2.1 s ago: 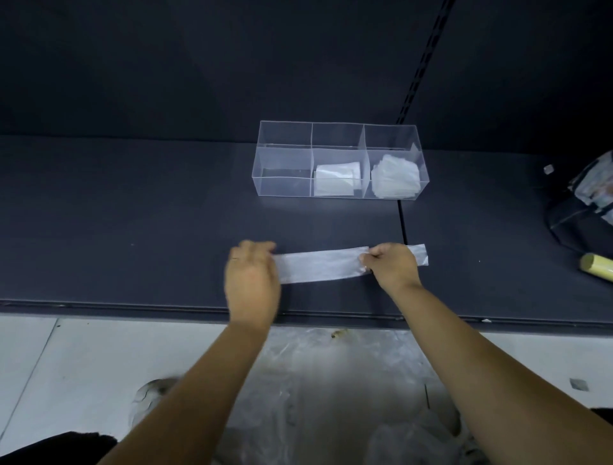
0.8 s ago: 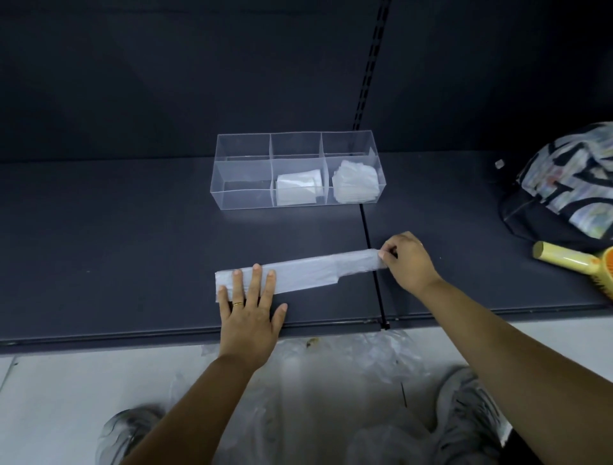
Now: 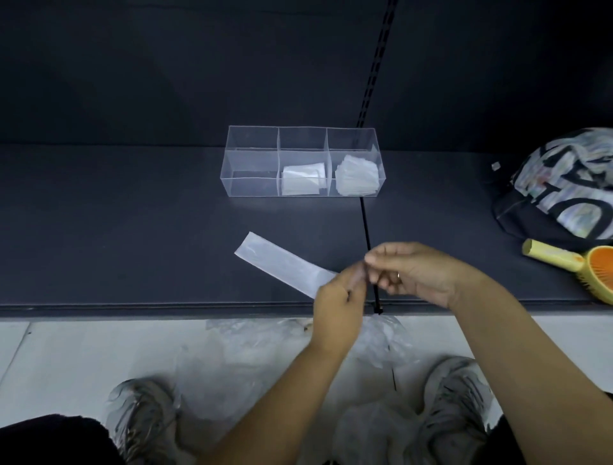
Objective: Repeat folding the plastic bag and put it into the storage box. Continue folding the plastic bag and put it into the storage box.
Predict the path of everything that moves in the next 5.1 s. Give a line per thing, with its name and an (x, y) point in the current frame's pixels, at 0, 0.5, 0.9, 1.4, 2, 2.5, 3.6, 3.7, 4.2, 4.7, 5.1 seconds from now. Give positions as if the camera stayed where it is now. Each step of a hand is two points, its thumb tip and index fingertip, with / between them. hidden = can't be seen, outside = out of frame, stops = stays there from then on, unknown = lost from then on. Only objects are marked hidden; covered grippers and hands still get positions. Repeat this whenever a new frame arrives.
translucent plastic bag: (308, 278) (302, 263) (298, 255) (291, 265) (279, 261) (288, 259) (286, 262) (286, 262) (290, 247) (288, 160) (300, 178)
left hand: (360, 275)/(367, 262) (299, 235)/(314, 233) (296, 217)/(313, 217) (265, 237)/(273, 238) (331, 294)/(314, 259) (297, 266)/(303, 277) (293, 275)/(276, 239) (295, 275)/(274, 238) (286, 241)/(282, 227) (263, 190)/(252, 169) (270, 203)/(251, 169)
right hand: (363, 259)/(362, 262) (318, 274)/(303, 247) (315, 278)/(299, 264) (313, 268)/(314, 265) (312, 270)/(313, 264) (319, 260)/(317, 242) (294, 268)/(302, 262) (296, 268)/(301, 266) (303, 240)/(303, 231) (297, 154)/(297, 146) (312, 166)/(309, 168)

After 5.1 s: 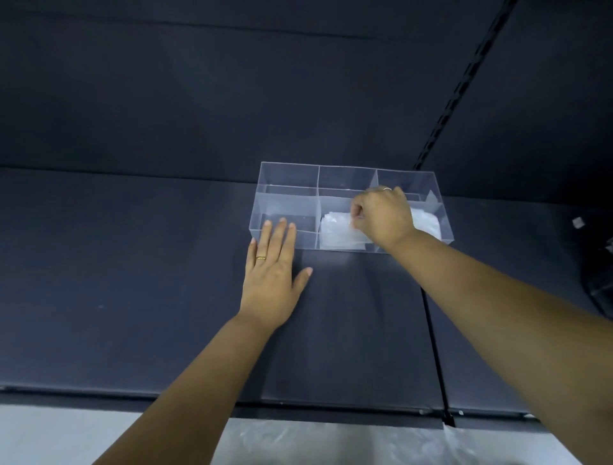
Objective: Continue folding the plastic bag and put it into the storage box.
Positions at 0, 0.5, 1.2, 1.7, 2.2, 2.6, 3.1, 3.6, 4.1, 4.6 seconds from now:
translucent plastic bag: outside outside outside outside outside outside outside outside outside (333, 445)
left hand: (307, 262)/(287, 220) (283, 347)/(259, 307) (288, 373)/(262, 329) (286, 380)/(263, 331) (371, 418)/(364, 412) (313, 315)/(320, 338) (277, 328)/(272, 369) (303, 356)/(305, 370) (398, 401)/(393, 382) (263, 337)/(273, 359)
right hand: (359, 215)/(354, 217) (383, 272)/(387, 258) outside outside (425, 383)/(414, 382) (383, 390)/(389, 307) (419, 325)/(411, 324) (442, 337)/(417, 341) (407, 393)/(388, 372) (444, 382)/(424, 337)

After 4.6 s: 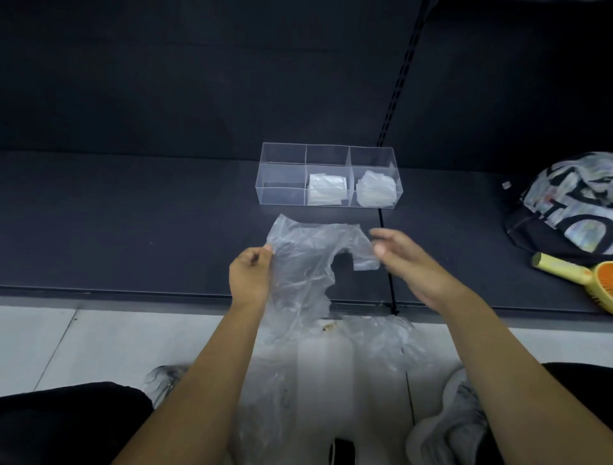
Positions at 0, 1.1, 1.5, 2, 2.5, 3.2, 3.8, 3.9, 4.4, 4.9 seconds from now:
translucent plastic bag: (305, 264) (295, 260) (301, 264) (299, 260) (303, 260) (308, 259) (310, 259) (310, 259) (318, 263) (313, 263)
left hand: (267, 244)/(273, 257) (251, 208)/(249, 229) (254, 251)/(260, 267) (244, 278)/(246, 287) (254, 286)/(256, 293) (250, 286)/(253, 293) (257, 292)/(262, 298) (259, 292)/(261, 298) (255, 281)/(253, 286) (294, 261)/(282, 234)
right hand: (372, 248)/(367, 235) (381, 216)/(385, 214) (337, 266)/(337, 277) (373, 268)/(377, 276) (369, 290)/(366, 282) (397, 264)/(399, 268) (403, 277)/(398, 269) (409, 267)/(402, 270) (428, 285)/(439, 277) (328, 265)/(344, 241)

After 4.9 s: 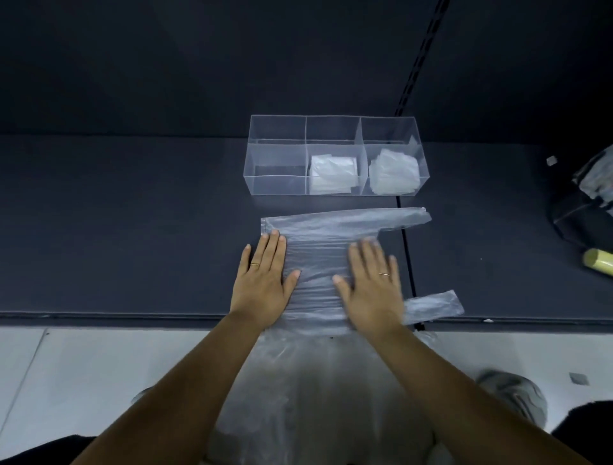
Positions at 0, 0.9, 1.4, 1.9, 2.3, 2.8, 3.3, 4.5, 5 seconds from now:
translucent plastic bag: (318, 270) (332, 272) (321, 268) (316, 249) (319, 245) (315, 243) (321, 246) (324, 241) (329, 243)
left hand: (295, 269)/(279, 234) (309, 257)/(290, 225) (265, 323)/(281, 317) (259, 233)/(256, 237) (278, 233)/(279, 217) (300, 260)/(285, 225) (315, 274)/(301, 231) (260, 246)/(259, 242) (356, 274)/(333, 236)
right hand: (337, 273)/(355, 240) (408, 233)/(429, 210) (366, 326)/(366, 324) (412, 225)/(412, 228) (402, 216)/(406, 217) (300, 253)/(308, 224) (367, 264)/(371, 245) (364, 239)/(369, 247) (369, 240)/(370, 241)

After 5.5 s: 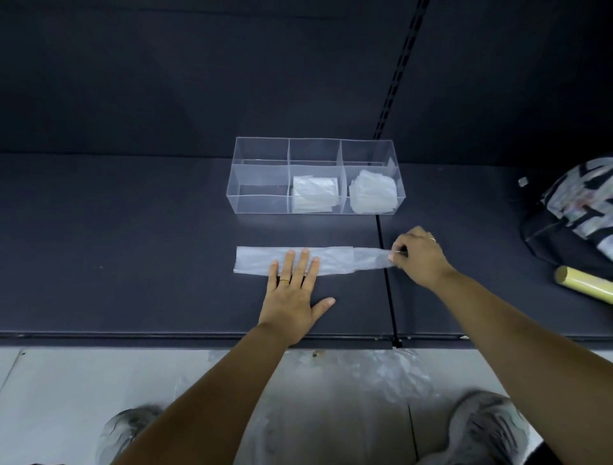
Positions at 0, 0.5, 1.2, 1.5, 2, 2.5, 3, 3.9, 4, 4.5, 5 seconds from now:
translucent plastic bag: (311, 260) (325, 287) (321, 278) (317, 277) (315, 281) (316, 281) (309, 271) (311, 276) (309, 278) (317, 191) (314, 192)
left hand: (331, 297)/(315, 254) (386, 316)/(376, 283) (312, 254)/(314, 259) (287, 265)/(288, 278) (320, 307)/(314, 304) (327, 301)/(338, 292) (297, 255)/(301, 259) (320, 286)/(283, 249) (314, 275)/(278, 243) (271, 199)/(272, 190) (289, 225)/(270, 192)
right hand: (392, 254)/(395, 256) (380, 301)/(382, 302) (343, 298)/(347, 296) (344, 297)/(349, 297) (346, 301)/(348, 298) (349, 292)/(347, 283) (323, 276)/(324, 274) (325, 276)/(325, 272) (321, 276)/(323, 268) (331, 185)/(337, 193) (333, 184)/(346, 176)

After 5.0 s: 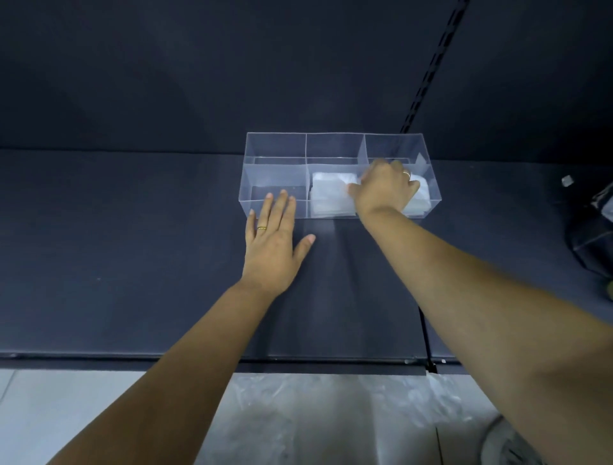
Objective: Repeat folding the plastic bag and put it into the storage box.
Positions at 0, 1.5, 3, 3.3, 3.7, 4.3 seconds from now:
translucent plastic bag: (426, 398) (422, 461) outside (469, 456) (417, 413) (329, 328)
left hand: (308, 233)/(287, 194) (371, 404)/(373, 387) (426, 411)/(415, 408) (400, 427)/(393, 383) (317, 373)/(311, 360) (287, 253)/(285, 271)
right hand: (356, 184)/(370, 175) (481, 416)/(444, 416) (434, 444)/(424, 407) (526, 355)/(520, 377) (513, 314)/(513, 339) (438, 247)/(436, 269)

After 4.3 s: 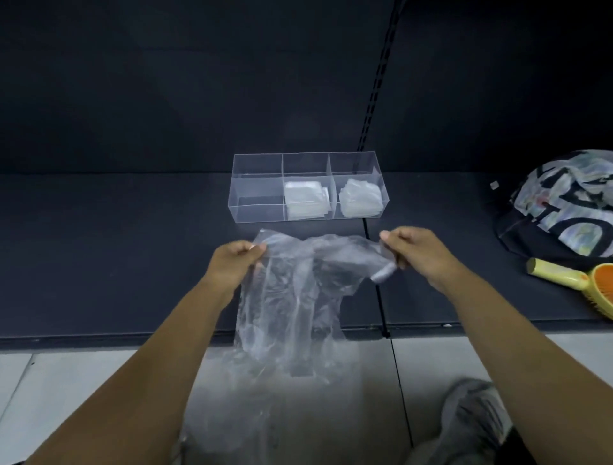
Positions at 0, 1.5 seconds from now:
translucent plastic bag: (299, 297) (269, 300)
left hand: (265, 243)/(264, 257) (225, 323)/(224, 329)
right hand: (379, 232)/(379, 249) (326, 343)/(329, 339)

